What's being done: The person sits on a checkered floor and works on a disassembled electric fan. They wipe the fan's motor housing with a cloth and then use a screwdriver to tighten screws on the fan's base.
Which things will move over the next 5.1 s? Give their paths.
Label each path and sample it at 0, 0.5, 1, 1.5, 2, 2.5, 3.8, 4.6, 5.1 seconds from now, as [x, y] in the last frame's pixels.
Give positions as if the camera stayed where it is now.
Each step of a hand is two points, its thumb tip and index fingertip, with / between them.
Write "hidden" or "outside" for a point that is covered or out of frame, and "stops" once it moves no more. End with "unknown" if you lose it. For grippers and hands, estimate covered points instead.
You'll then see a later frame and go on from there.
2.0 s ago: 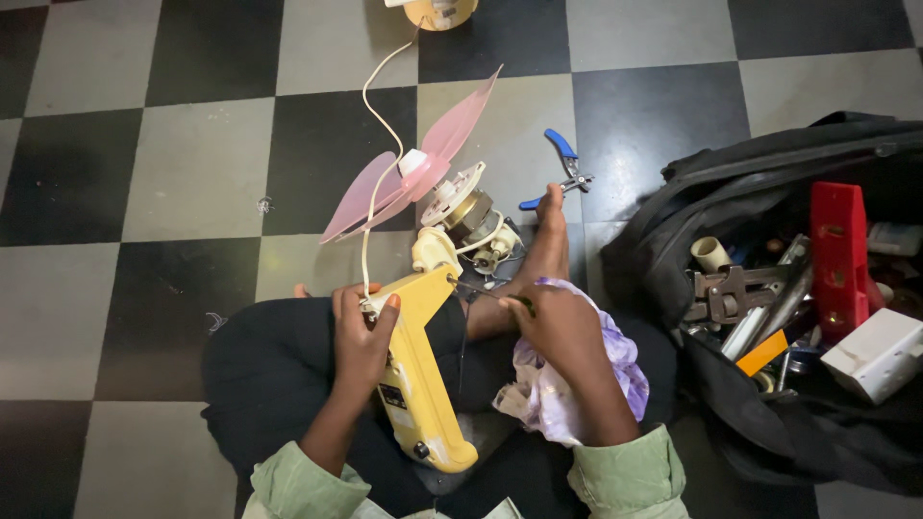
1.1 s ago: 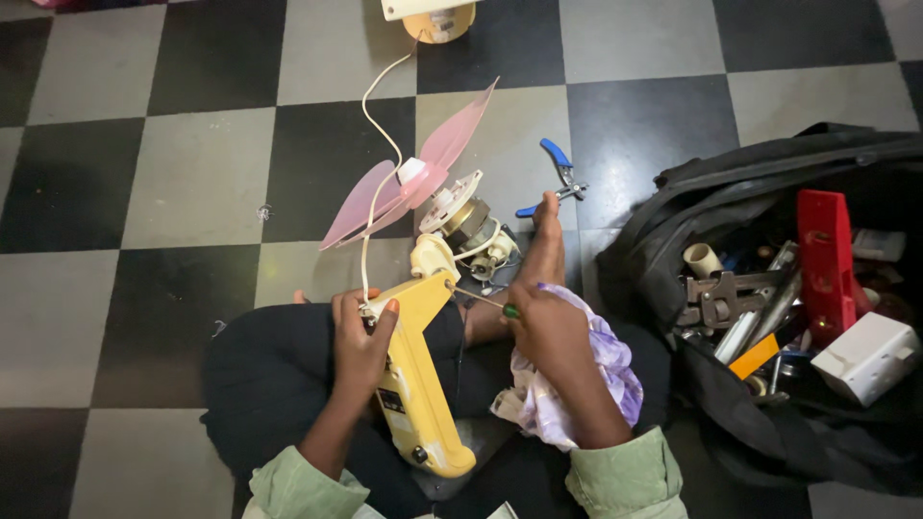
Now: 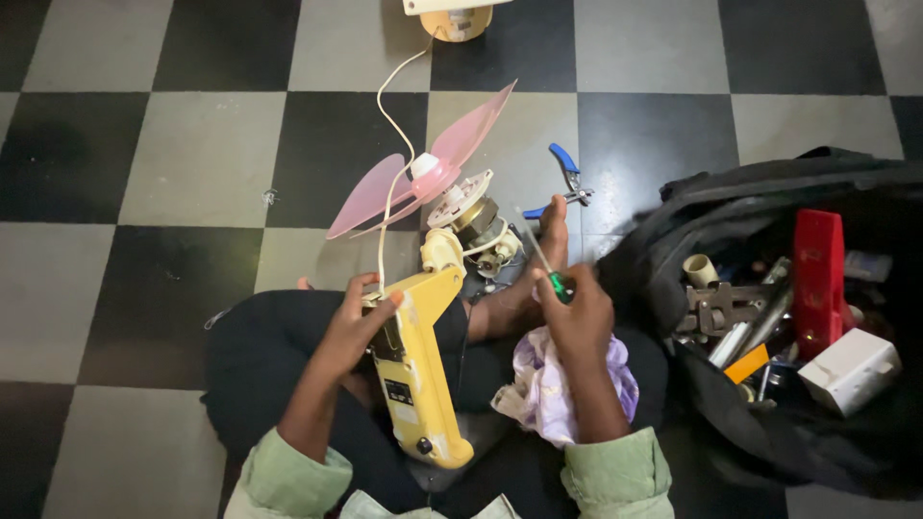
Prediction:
yellow electric fan with pink blades: [424, 298] [461, 274] [508, 268] [519, 247] [538, 253] [552, 253] [530, 257] [523, 251] [523, 246]
green-handled screwdriver: [548, 270] [527, 297] [552, 323] [585, 294] [609, 301] [629, 300] [600, 299] [589, 297] [592, 292]
left hand: [395, 300]/[383, 280] [433, 321]/[422, 274] [487, 347]/[495, 293] [500, 298]/[488, 242] [502, 282]/[502, 234] [500, 275]/[517, 223] [505, 237]/[496, 229] stops
right hand: [535, 274]/[558, 280] [505, 303]/[506, 284] [479, 344]/[582, 299] [503, 327]/[597, 284] [526, 327]/[613, 288] [547, 322]/[627, 289] [519, 327]/[604, 286] [508, 329]/[597, 284] [518, 327]/[596, 281]

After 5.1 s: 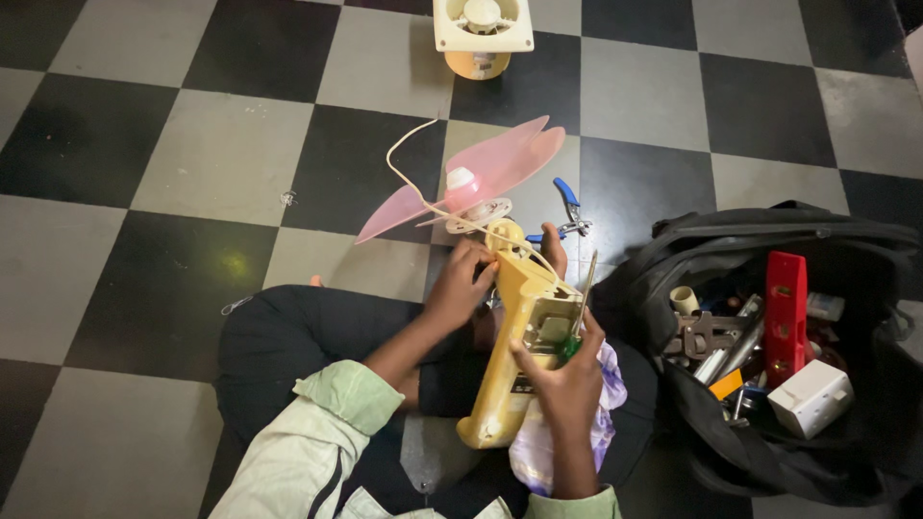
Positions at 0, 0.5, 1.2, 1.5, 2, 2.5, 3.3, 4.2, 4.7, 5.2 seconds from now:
yellow electric fan with pink blades: [518, 278] [512, 277] [507, 275] [507, 276] [503, 277] [508, 278] [501, 276] stops
green-handled screwdriver: [578, 321] [552, 265] [537, 260] [548, 268] [538, 263] [547, 264] [541, 264] [533, 265] stops
left hand: [493, 269]/[489, 263] [486, 266]/[482, 262] [479, 267]/[479, 265] [480, 267]/[480, 265] [477, 268]/[474, 264] [480, 268]/[480, 265] [475, 263]/[471, 262] [472, 270]/[475, 269] stops
right hand: [512, 347]/[580, 313] [541, 275]/[531, 267] [505, 250]/[536, 217] [542, 275]/[547, 248] [530, 276]/[534, 256] [533, 275]/[536, 253] [524, 270]/[523, 255] [524, 276]/[543, 240] [514, 266]/[547, 228] [519, 272]/[549, 229]

